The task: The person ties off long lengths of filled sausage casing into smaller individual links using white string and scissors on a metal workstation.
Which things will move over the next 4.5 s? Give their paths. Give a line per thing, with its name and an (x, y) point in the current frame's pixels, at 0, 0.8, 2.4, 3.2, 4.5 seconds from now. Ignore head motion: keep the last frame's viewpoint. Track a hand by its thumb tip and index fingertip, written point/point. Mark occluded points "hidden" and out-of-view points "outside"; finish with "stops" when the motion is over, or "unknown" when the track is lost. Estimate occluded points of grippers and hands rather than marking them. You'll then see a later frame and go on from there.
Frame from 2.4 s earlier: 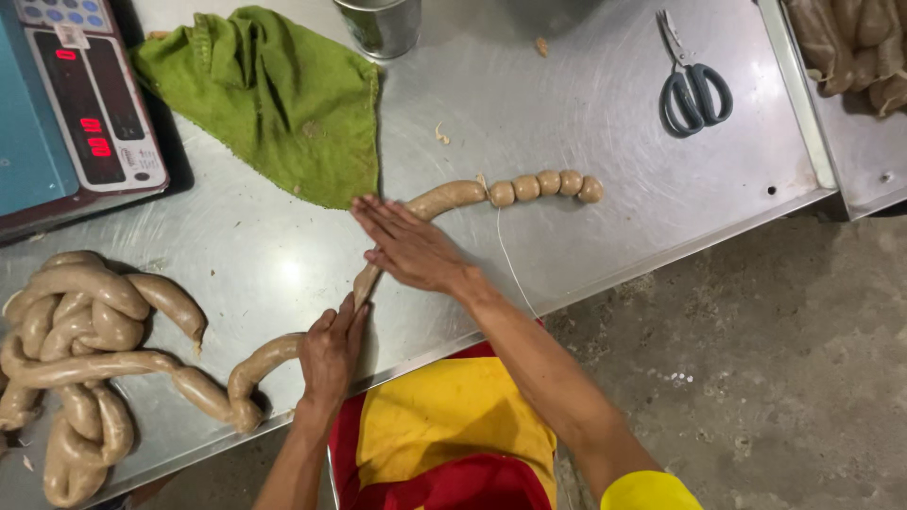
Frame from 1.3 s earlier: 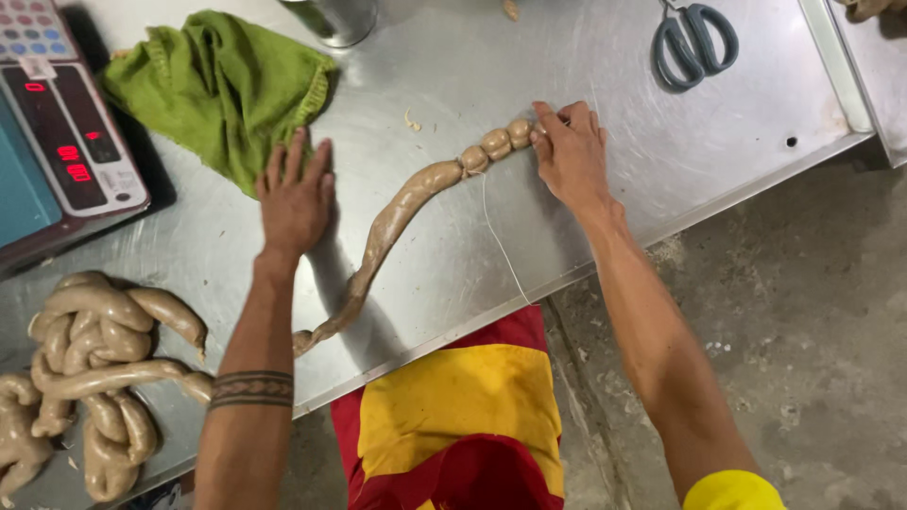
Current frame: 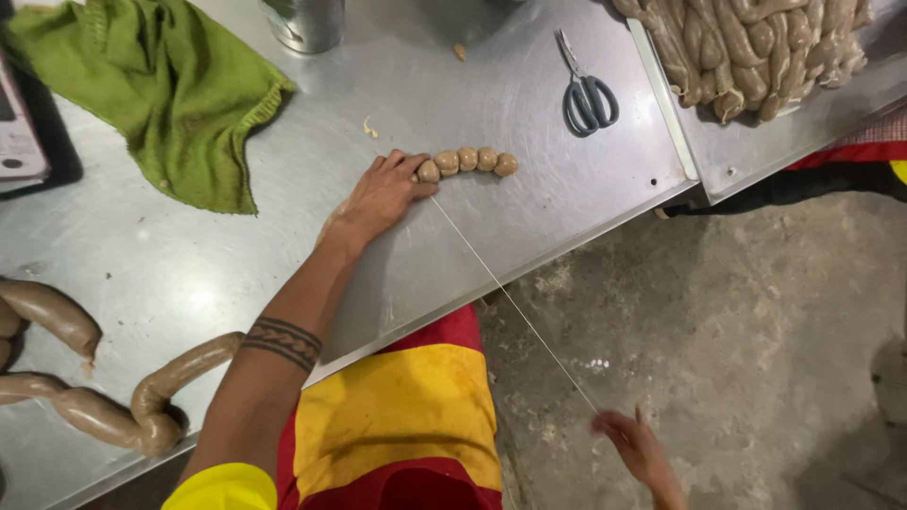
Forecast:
long filled sausage casing: (422, 173) (401, 181) (336, 231) (398, 199) (382, 193)
white string: (513, 302) (503, 208) (500, 219) (507, 317) (452, 282)
left hand: (418, 195)/(432, 192) (396, 201)/(405, 141) (391, 194)/(383, 188) (368, 207)/(372, 203) (390, 203)/(386, 180)
right hand: (610, 416)/(598, 411) (573, 197)/(594, 177) (558, 196)/(576, 181) (643, 432)/(643, 440) (604, 399)/(604, 389)

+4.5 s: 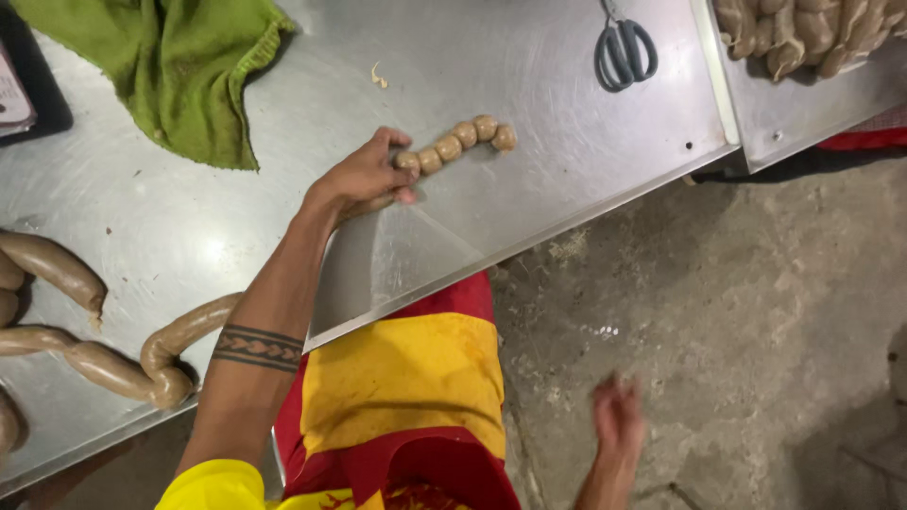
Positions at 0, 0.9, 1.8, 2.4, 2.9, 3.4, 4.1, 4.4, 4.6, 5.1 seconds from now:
long filled sausage casing: (405, 166) (396, 155) (326, 230) (346, 206) (329, 213) (302, 218) (313, 208) (278, 240) (288, 216) (290, 215)
white string: (475, 258) (482, 316) (408, 216) stops
left hand: (413, 177)/(410, 152) (408, 173)/(403, 143) (163, 328)/(161, 334) (265, 324)/(224, 314) (262, 325)/(235, 321) (255, 319)/(215, 305) (255, 329)/(244, 318) (249, 331)/(232, 322) stops
right hand: (627, 384)/(627, 373) (622, 431)/(603, 436) (476, 166)/(497, 108) outside outside (669, 243)/(664, 266) (271, 288)/(248, 243) (269, 226)/(249, 179) (206, 346)/(184, 306) (297, 196)/(281, 157)

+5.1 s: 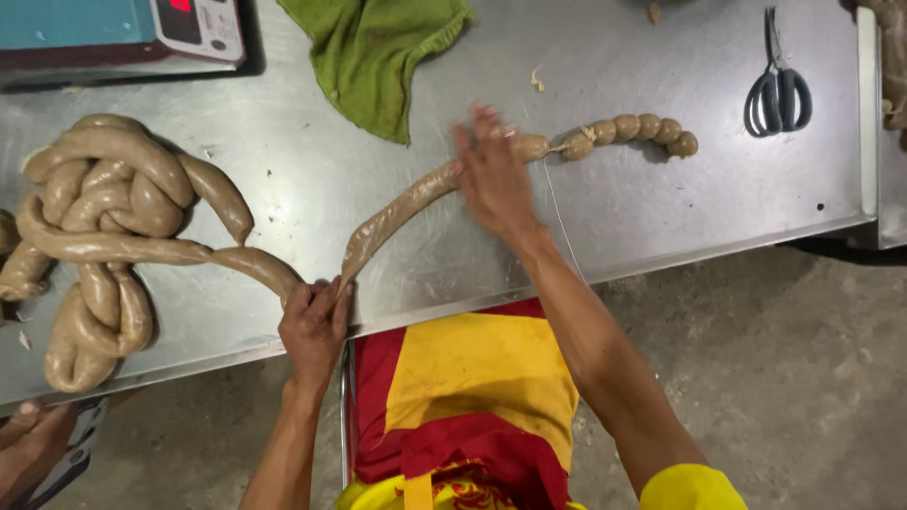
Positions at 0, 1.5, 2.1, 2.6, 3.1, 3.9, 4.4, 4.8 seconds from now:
long filled sausage casing: (429, 188) (582, 151) (538, 154) (542, 164) (538, 166) (515, 160) (481, 176) (476, 160)
white string: (563, 227) (619, 322) (635, 220) (592, 333) (603, 236) (515, 287) (572, 231) (506, 275)
left hand: (349, 282)/(339, 270) (555, 167)/(580, 163) (530, 173)/(547, 111) (524, 170)/(542, 152) (493, 187)/(538, 148) (498, 176)/(519, 172) (473, 191)/(483, 130) (466, 173)/(464, 155)
right hand: (443, 173)/(438, 131) (710, 486)/(685, 464) (675, 211)/(714, 186) (651, 506)/(650, 489) (803, 418)/(789, 387) outside (676, 212)/(701, 189) (542, 417)/(560, 368)

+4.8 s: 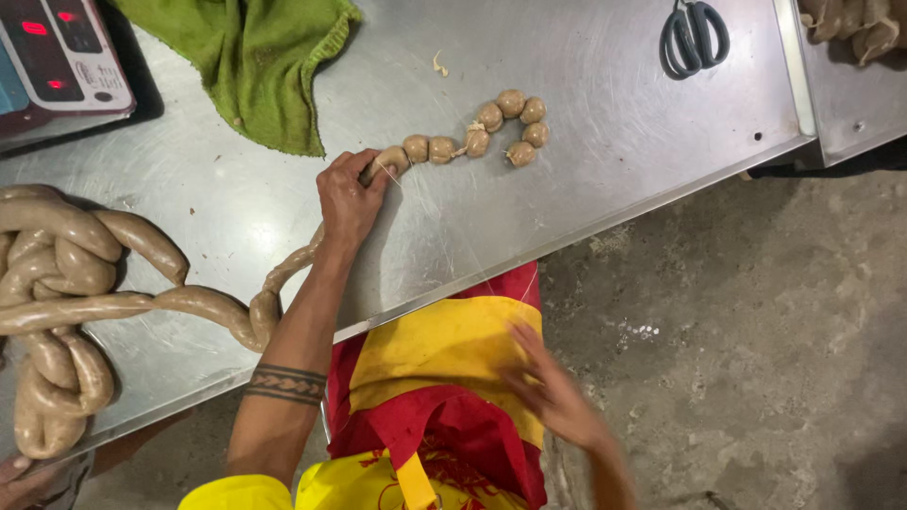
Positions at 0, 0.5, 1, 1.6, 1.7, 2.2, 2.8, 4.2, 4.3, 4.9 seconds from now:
long filled sausage casing: (393, 162) (416, 163) (391, 162) (407, 157) (407, 149) (404, 168) (393, 159) (383, 179) (378, 188) (374, 191)
white string: (451, 264) (551, 334) (472, 257) (548, 307) (543, 305) (541, 211) (521, 312) (556, 406) (511, 338) (442, 265)
left hand: (387, 176)/(379, 160) (397, 205)/(430, 192) (395, 184)/(400, 177) (403, 180)/(415, 172) (404, 180)/(416, 170) (379, 198)/(368, 137) (377, 177)/(360, 153) (369, 220)/(375, 201) (367, 233)/(382, 221) (312, 226)/(312, 191)
right hand: (516, 390)/(526, 339) (694, 466)/(685, 455) (526, 205)/(563, 172) (680, 439)/(651, 441) (645, 476)/(635, 485) (673, 176)/(700, 153) (678, 448)/(666, 424) (687, 464)/(667, 468) (687, 426)/(669, 429) (350, 245)/(344, 224)

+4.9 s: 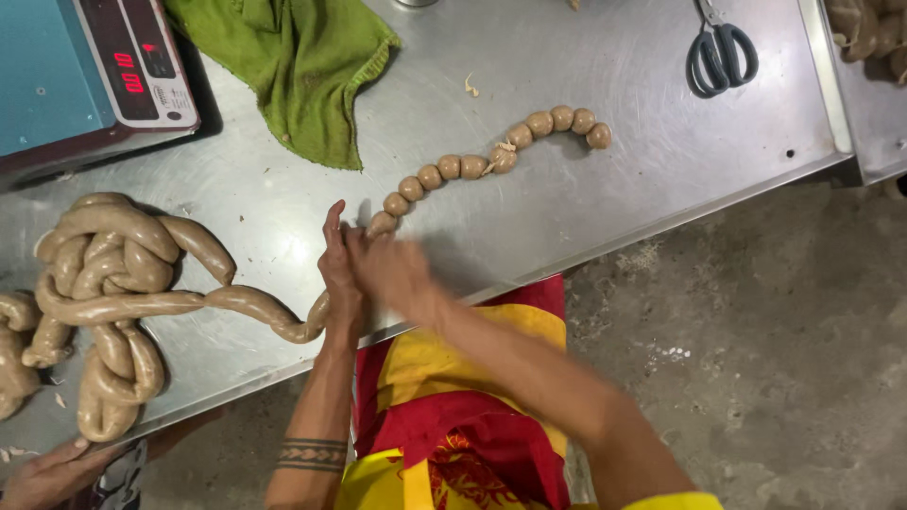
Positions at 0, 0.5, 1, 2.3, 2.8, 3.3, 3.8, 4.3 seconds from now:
long filled sausage casing: (397, 204) (389, 195) (389, 198) (401, 218) (381, 198) (390, 195) (400, 193) (364, 225)
white string: (461, 276) (498, 369) (510, 217) (443, 249) (568, 306) (454, 307) stops
dark-handled scissors: (719, 45) (719, 45) (719, 45) (719, 45) (719, 45) (719, 45) (720, 28) (466, 289)
left hand: (338, 235)/(340, 203) (370, 250)/(392, 234) (361, 244)/(351, 245) (327, 241)/(317, 218) (354, 232)/(346, 203) (369, 251)/(336, 214) (349, 278)/(331, 256) (326, 292)/(320, 285)
right hand: (373, 255)/(369, 235) (738, 469)/(715, 469) (644, 184)/(677, 159) (502, 170)/(505, 157) (719, 450)/(698, 441) (737, 382)/(716, 377) (693, 77)/(737, 64) (539, 296)/(500, 287)

